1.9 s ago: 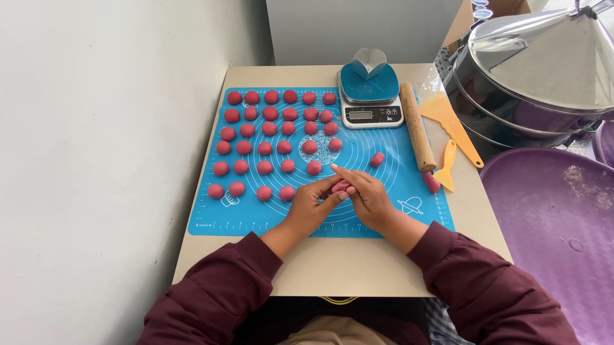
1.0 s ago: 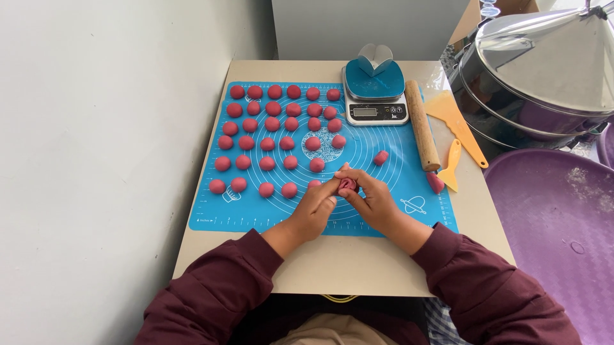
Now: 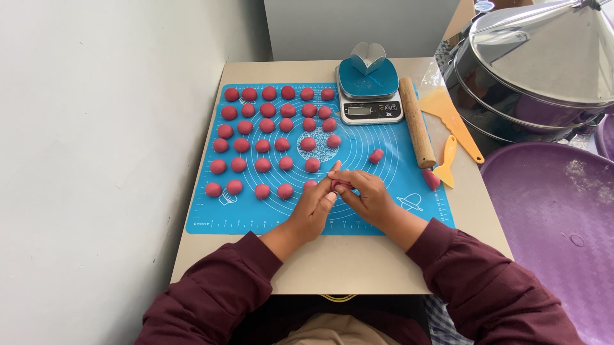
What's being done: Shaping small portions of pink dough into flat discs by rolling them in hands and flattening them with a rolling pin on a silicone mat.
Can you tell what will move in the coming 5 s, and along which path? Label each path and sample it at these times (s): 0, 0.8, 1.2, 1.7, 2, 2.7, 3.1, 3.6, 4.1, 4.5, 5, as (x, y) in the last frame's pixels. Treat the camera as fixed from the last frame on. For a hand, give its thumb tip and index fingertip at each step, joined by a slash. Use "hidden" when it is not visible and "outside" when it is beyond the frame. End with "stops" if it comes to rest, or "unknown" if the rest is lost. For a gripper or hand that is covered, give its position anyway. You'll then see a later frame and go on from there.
pink dough ball: (340, 186) (326, 183) (335, 186) (334, 190) (334, 189) (341, 180) (334, 180) (334, 193) stops
left hand: (334, 189)/(345, 167) (327, 178)/(340, 178) (338, 182)/(346, 167) (327, 178)/(343, 185) (343, 192)/(345, 197) (338, 181)/(340, 175) (332, 172)/(336, 174) (331, 175)/(341, 184) (339, 186)/(351, 182) (343, 194)/(346, 190) (332, 178)/(340, 190)
right hand: (335, 185)/(327, 171) (333, 190)/(323, 167) (329, 197)/(327, 170) (327, 195)/(328, 176) (331, 190)/(330, 179) (334, 191)/(344, 179) (332, 193)/(335, 178) (331, 205)/(330, 176) (332, 193)/(342, 190) (333, 188)/(351, 187) (331, 200)/(329, 180)

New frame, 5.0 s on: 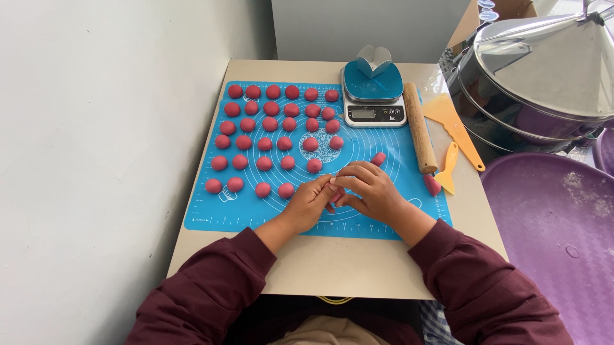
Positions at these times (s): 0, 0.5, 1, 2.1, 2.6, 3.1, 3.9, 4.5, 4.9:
pink dough ball: (337, 195) (341, 194) (328, 189) (332, 192) (332, 190) (334, 193) (320, 187) (320, 181) (316, 184)
left hand: (336, 180)/(343, 193) (342, 188)/(345, 206) (328, 176)/(334, 194) (333, 182)/(343, 185) (327, 179)/(346, 183) (331, 179)/(342, 186) (317, 173)/(330, 181) (316, 167)/(329, 181) (314, 170)/(327, 177)
right hand: (333, 203)/(332, 183) (333, 210)/(333, 190) (334, 201)/(336, 170) (333, 195)/(333, 171) (335, 190)/(337, 165) (333, 195)/(335, 167) (335, 190)/(332, 171) stops

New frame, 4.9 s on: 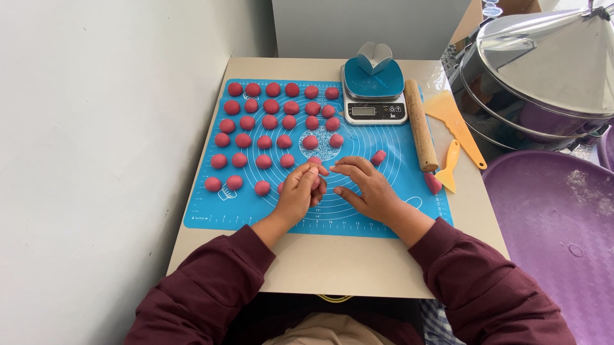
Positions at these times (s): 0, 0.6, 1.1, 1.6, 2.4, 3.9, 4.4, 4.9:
pink dough ball: (316, 182) (315, 177) (311, 178) (313, 180) (311, 176) (334, 200) (324, 191) (332, 201)
left hand: (314, 168)/(327, 175) (318, 169)/(331, 171) (318, 168)/(323, 182) (314, 175)/(325, 175) (326, 170)/(329, 168) (337, 186)/(356, 193) (341, 188)/(343, 192) (336, 181)/(340, 207)
right hand: (335, 187)/(331, 171) (333, 190)/(330, 173) (334, 189)/(331, 173) (334, 189)/(330, 173) (334, 189)/(330, 173) (333, 207)/(339, 176) (326, 202)/(335, 180) (326, 209)/(334, 182)

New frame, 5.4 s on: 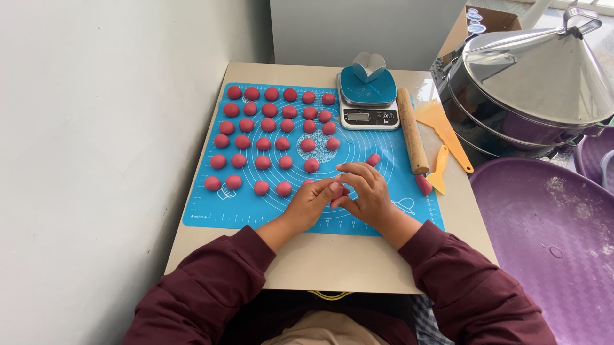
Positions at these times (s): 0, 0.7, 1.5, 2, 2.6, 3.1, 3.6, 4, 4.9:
left hand: (338, 179)/(347, 197) (337, 182)/(350, 193) (346, 197)/(355, 196) (346, 199)/(354, 203) (346, 201)/(353, 205) stops
right hand: (328, 204)/(336, 179) (322, 199)/(328, 180) (443, 247)/(458, 248) (453, 238)/(464, 215) (465, 222)/(482, 206) (422, 225)/(441, 196) (421, 259)/(432, 233) (457, 225)/(485, 211) (457, 242)/(472, 225)

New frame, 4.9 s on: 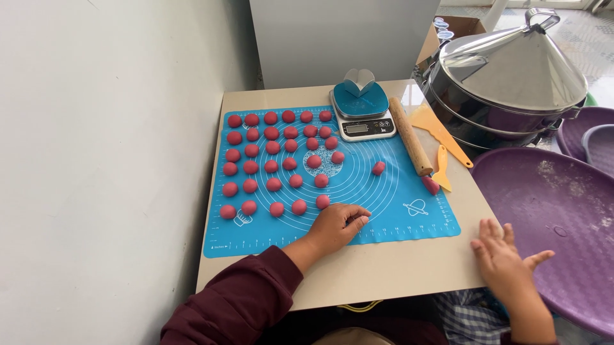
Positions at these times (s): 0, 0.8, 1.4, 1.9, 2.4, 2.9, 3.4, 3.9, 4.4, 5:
left hand: (366, 218)/(371, 217) (368, 219)/(372, 217) (367, 219)/(371, 216) (368, 219)/(372, 217) (369, 219)/(373, 218) (369, 219)/(374, 217) (367, 219)/(371, 217) (368, 220)/(372, 217) (368, 218)/(376, 216) (330, 180)/(337, 187)
right hand: (474, 238)/(484, 220) (456, 253)/(471, 226) (469, 222)/(490, 205) (459, 229)/(466, 203) (433, 255)/(430, 230) (458, 256)/(460, 228) (444, 228)/(454, 204) (430, 242)/(428, 216) (447, 250)/(449, 231) (316, 225)/(321, 176)

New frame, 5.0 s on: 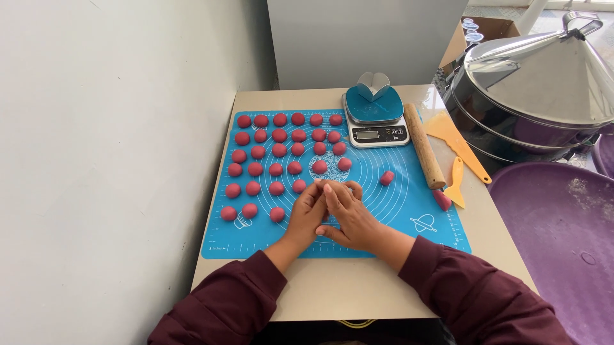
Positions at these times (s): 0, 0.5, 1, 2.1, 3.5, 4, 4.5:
pink dough ball: hidden (338, 193) (371, 162) (350, 185) (350, 185) (350, 185) hidden
oblong pink dough piece: (387, 178) (387, 178) (387, 178) hidden (347, 214) (347, 210) (344, 208)
left hand: (330, 187)/(337, 195) (333, 191)/(334, 174) (309, 175)/(309, 167) (325, 190)/(327, 183) (343, 202)/(355, 200) stops
right hand: (312, 233)/(319, 184) (334, 200)/(335, 186) (367, 165)/(376, 154) (388, 192)/(380, 177) (346, 203)/(345, 201) (338, 216)/(339, 198) (338, 221)/(335, 197)

